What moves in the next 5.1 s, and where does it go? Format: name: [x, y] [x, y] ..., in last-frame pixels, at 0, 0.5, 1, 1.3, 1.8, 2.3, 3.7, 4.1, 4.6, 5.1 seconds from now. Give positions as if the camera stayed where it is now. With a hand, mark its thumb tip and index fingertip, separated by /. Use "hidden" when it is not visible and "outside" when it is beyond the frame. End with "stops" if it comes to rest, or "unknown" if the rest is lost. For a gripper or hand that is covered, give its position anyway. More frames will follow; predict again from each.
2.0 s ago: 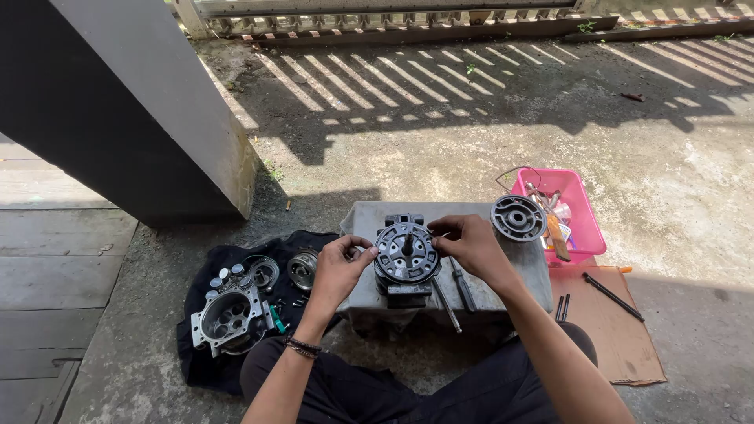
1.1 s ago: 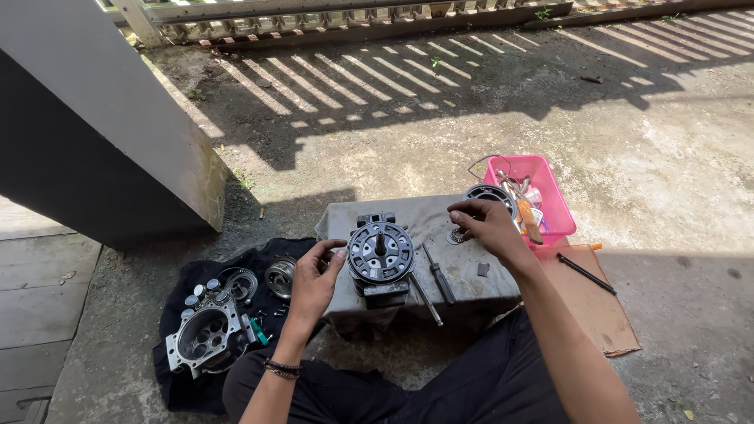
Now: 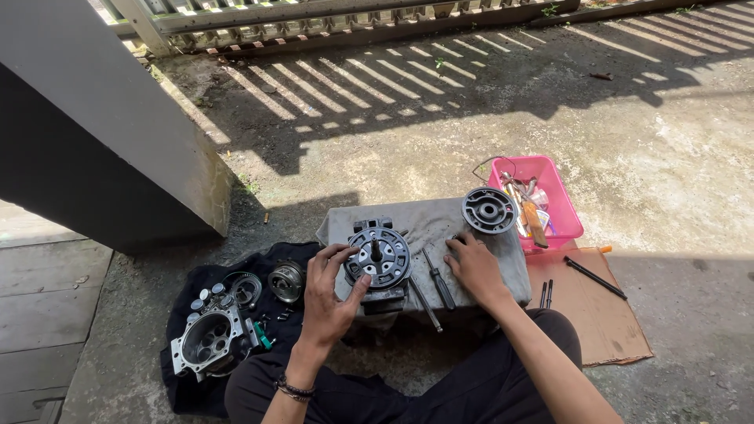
round metal compressor cover with tubular hub: [489, 211] [489, 211] [489, 211] [489, 211] [489, 211] [489, 211] [489, 211] [489, 211] [478, 214] [424, 209]
small metal bearing ring: hidden [453, 247] [454, 245] [454, 246] [464, 245] [474, 254] [479, 255] [482, 264] stops
left hand: [370, 275]/[360, 249] [359, 280]/[349, 257] [355, 283]/[346, 261] [355, 283]/[347, 262] [353, 284]/[348, 263] [351, 292]/[348, 273] [341, 300]/[340, 284] [337, 303]/[336, 287] [338, 299]/[337, 283] [362, 276]/[355, 249]
right hand: [446, 257]/[448, 245] [453, 255]/[454, 242] [453, 254]/[452, 235] [451, 256]/[457, 239] [455, 252]/[460, 250] [467, 259]/[472, 254] [484, 254]/[483, 248] [501, 239]/[509, 245] [488, 222]/[494, 212] [446, 226]/[454, 192]

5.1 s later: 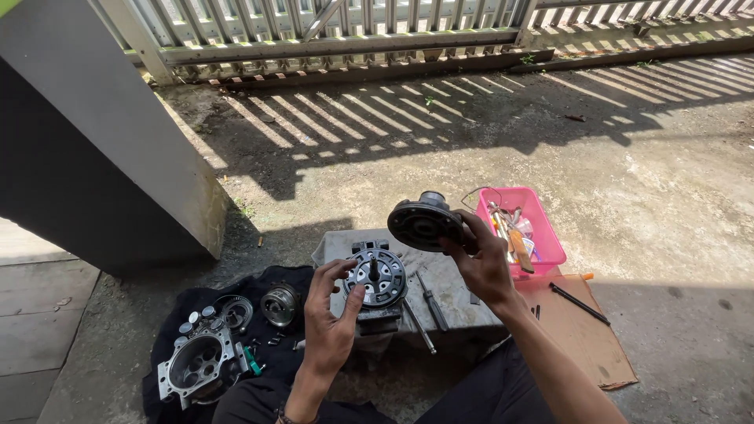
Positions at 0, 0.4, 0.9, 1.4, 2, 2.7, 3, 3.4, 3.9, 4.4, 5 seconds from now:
round metal compressor cover with tubular hub: [426, 224] [396, 232] [371, 248] [368, 250] [371, 251] [371, 242] [384, 239] [466, 212] [442, 253] [441, 257] [439, 260]
left hand: [364, 289]/[358, 263] [354, 251]/[357, 234] [344, 253]/[338, 243] [344, 268]/[333, 237] [345, 266]/[338, 236] [343, 257]/[335, 228] [355, 255]/[348, 224] [369, 300]/[344, 248] [394, 310]/[356, 250] [393, 308]/[360, 254] [394, 304]/[359, 251]
right hand: [441, 244]/[448, 212] [413, 245]/[413, 229] [401, 251]/[384, 249] [393, 286]/[390, 223] [389, 288]/[398, 218] [396, 267]/[399, 210] [414, 247]/[413, 204] [488, 224]/[495, 202] [451, 255]/[466, 241] [448, 264]/[462, 246] [451, 269]/[464, 250]

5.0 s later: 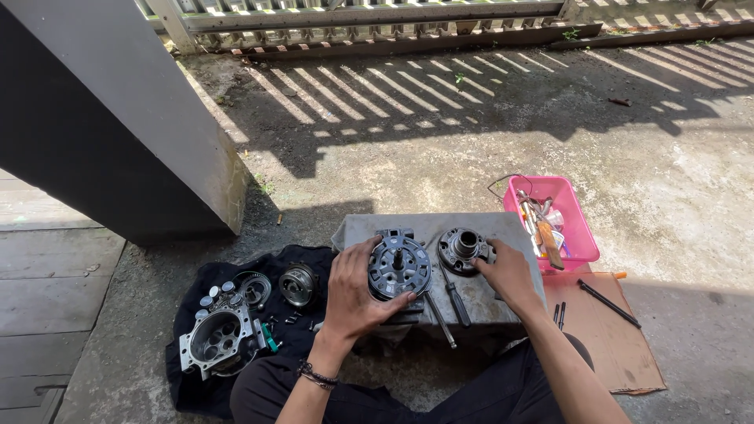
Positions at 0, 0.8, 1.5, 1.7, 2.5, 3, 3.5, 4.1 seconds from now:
thin round dark gasket with cutouts: [398, 267] [393, 259] [399, 253] [399, 254] [400, 252] [401, 261] [399, 267] [399, 271]
left hand: [415, 295]/[381, 238] [426, 283]/[364, 230] [369, 260]/[361, 231] [369, 258]/[364, 232] [373, 253]/[380, 249] [366, 254]/[372, 254] [365, 257]/[368, 258] [364, 267]/[367, 263]
right hand: [475, 260]/[489, 241] [422, 264]/[428, 240] [426, 241]/[419, 218] [427, 241]/[418, 219] [424, 245]/[420, 228] [418, 241]/[409, 224] [415, 245]/[411, 229] [415, 252]/[411, 237]

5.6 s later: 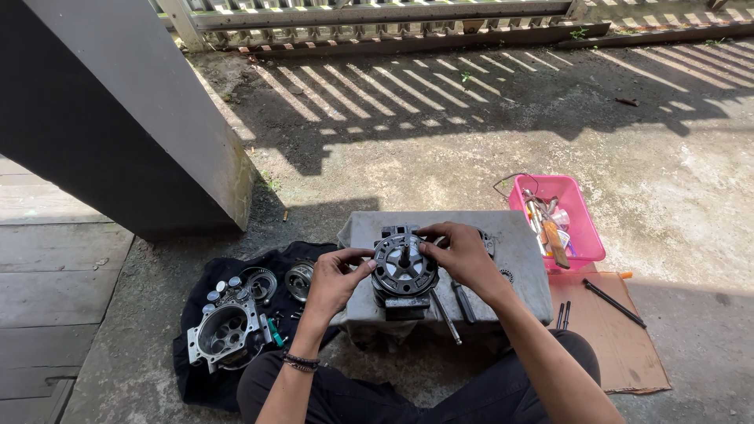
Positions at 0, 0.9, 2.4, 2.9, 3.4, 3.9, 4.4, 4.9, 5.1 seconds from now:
left hand: [375, 264]/[375, 254] [373, 265]/[373, 255] [389, 282]/[373, 255] [386, 279]/[372, 254] [387, 280]/[372, 255] [384, 281]/[372, 256] [383, 282]/[376, 247] [401, 299]/[376, 247] [399, 299]/[375, 248]
right hand: [422, 245]/[419, 232] [428, 252]/[425, 242] [433, 286]/[430, 274] [426, 289]/[421, 284] [410, 295]/[412, 289] [408, 292]/[411, 289] [406, 295]/[410, 291] [416, 294]/[424, 238] [416, 297]/[423, 241]

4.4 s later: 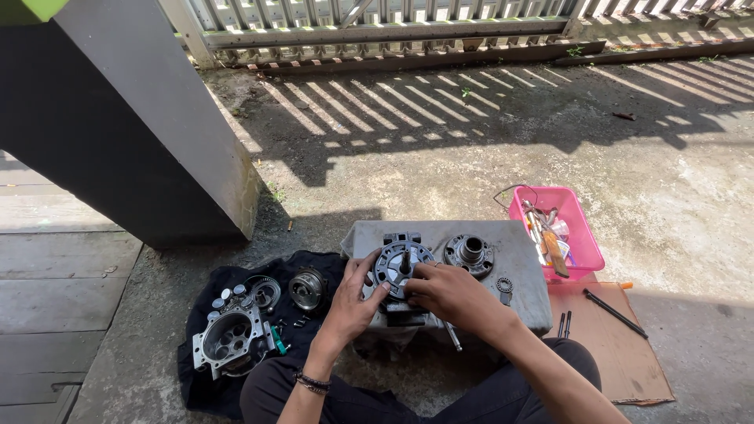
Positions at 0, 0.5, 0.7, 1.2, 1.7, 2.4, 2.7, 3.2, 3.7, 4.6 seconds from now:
left hand: [388, 285]/[381, 251] [405, 302]/[381, 251] [404, 301]/[380, 252] [404, 300]/[379, 253] [403, 301]/[377, 255] [406, 304]/[374, 249] [419, 306]/[388, 237] [423, 302]/[396, 238] [421, 303]/[396, 244] [422, 305]/[400, 253]
right hand: [411, 298]/[415, 294] [420, 297]/[428, 243] [420, 300]/[427, 246] [420, 300]/[421, 246] [418, 301]/[419, 247] [427, 302]/[431, 243] [425, 298]/[427, 249] [425, 293]/[428, 249] [426, 294]/[427, 251] [434, 280]/[427, 254]

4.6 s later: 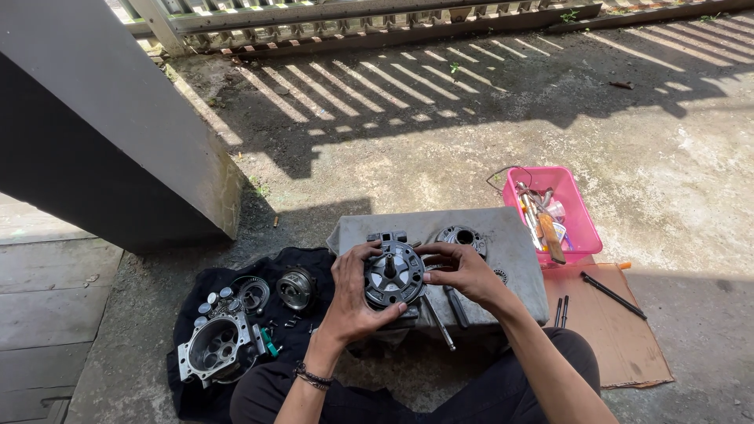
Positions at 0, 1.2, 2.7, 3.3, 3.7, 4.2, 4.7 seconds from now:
thin round dark gasket with cutouts: [394, 273] [394, 273] [388, 258] [383, 265] [393, 244] [389, 244] [389, 254]
left hand: [408, 308]/[383, 254] [409, 306]/[383, 239] [413, 296]/[374, 221] [403, 325]/[377, 217] [366, 272]/[365, 230] [356, 250]/[356, 235] [356, 256]/[357, 242]
right hand: [420, 280]/[414, 251] [423, 271]/[415, 250] [426, 255]/[417, 228] [415, 257]/[400, 235] [419, 239]/[414, 217] [412, 239]/[411, 220] [412, 246]/[410, 231]

